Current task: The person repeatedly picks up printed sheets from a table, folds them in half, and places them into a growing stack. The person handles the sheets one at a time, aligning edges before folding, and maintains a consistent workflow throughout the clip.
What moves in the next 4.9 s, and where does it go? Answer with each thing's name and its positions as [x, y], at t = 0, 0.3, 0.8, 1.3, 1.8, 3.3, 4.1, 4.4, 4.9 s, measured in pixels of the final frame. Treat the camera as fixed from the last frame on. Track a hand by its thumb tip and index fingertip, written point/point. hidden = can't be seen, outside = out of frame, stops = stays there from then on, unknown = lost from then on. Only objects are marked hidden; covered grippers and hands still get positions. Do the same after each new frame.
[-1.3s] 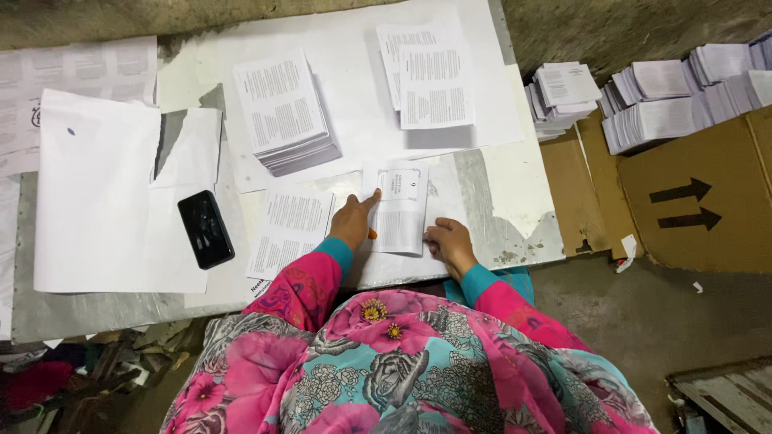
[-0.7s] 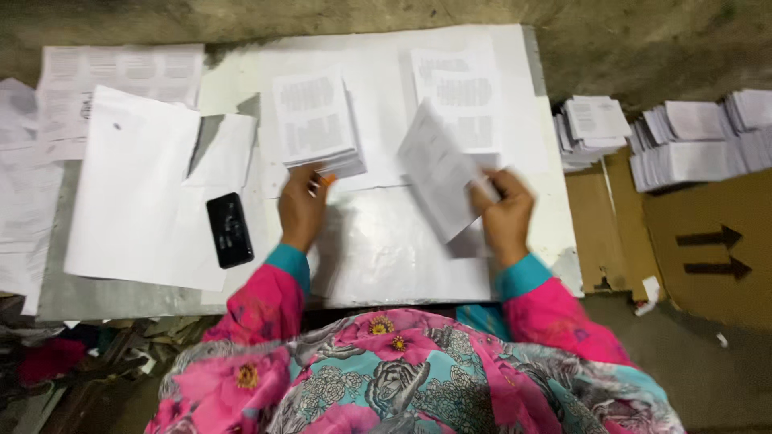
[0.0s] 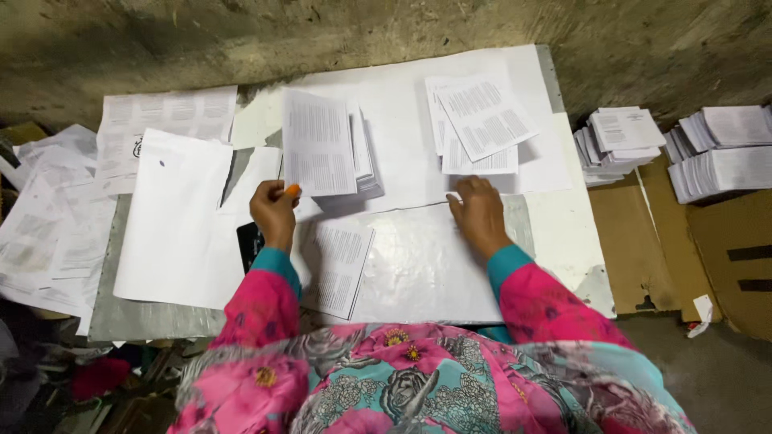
printed paper sheet: [320, 142] [376, 181] [436, 230] [459, 243] [453, 267] [447, 245] [483, 141] [487, 147] [487, 147]
printed paper sheet: hidden hidden [336, 151] [336, 151] [336, 151] [336, 151] [315, 149] [358, 180] [461, 258]
left hand: [294, 189]/[287, 184] [345, 233]/[337, 230] [397, 275]/[391, 270] [409, 285]/[403, 280] [460, 328]/[444, 272] [413, 257]/[412, 238] [287, 175]/[279, 172] [319, 218]/[311, 216] [398, 281]/[392, 273]
right hand: [450, 198]/[455, 190] [439, 214]/[435, 204] [480, 249]/[475, 239] [502, 248]/[497, 245] [462, 267]/[464, 264] [496, 258]/[490, 246] [508, 180]/[534, 161] [468, 228]/[475, 206] [498, 267]/[495, 253]

